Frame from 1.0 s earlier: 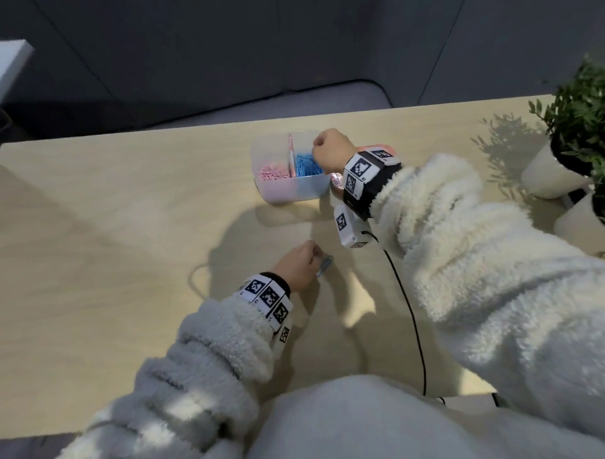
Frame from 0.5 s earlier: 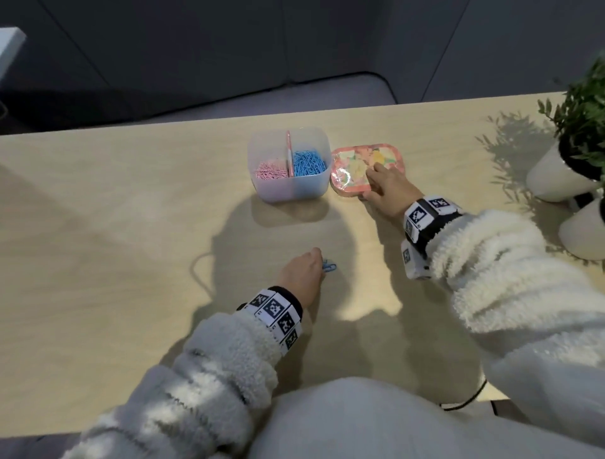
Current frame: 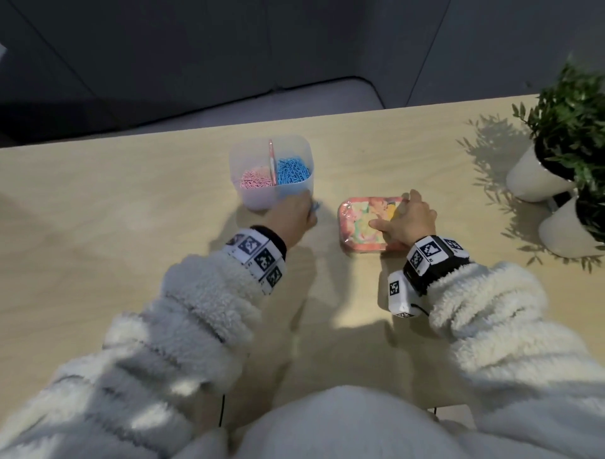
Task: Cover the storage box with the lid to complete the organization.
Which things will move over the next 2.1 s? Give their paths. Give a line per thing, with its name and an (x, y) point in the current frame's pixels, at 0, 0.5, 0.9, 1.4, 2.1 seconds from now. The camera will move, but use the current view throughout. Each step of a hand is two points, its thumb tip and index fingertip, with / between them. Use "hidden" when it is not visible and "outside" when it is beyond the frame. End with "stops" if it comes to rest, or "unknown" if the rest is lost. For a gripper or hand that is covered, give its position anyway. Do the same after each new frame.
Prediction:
pink floral patterned lid: (374, 224) (371, 232) (374, 244) (373, 208) (292, 218)
translucent two-compartment storage box: (272, 173) (272, 173) (271, 180) (288, 228) (297, 242)
left hand: (311, 207)/(307, 210) (275, 153)/(283, 154) (236, 188)/(236, 185) (250, 232)/(252, 218) (246, 198)/(254, 198)
right hand: (371, 222)/(406, 201) (365, 230)/(399, 203) (374, 243)/(415, 208) (384, 177)/(402, 153) (306, 189)/(314, 188)

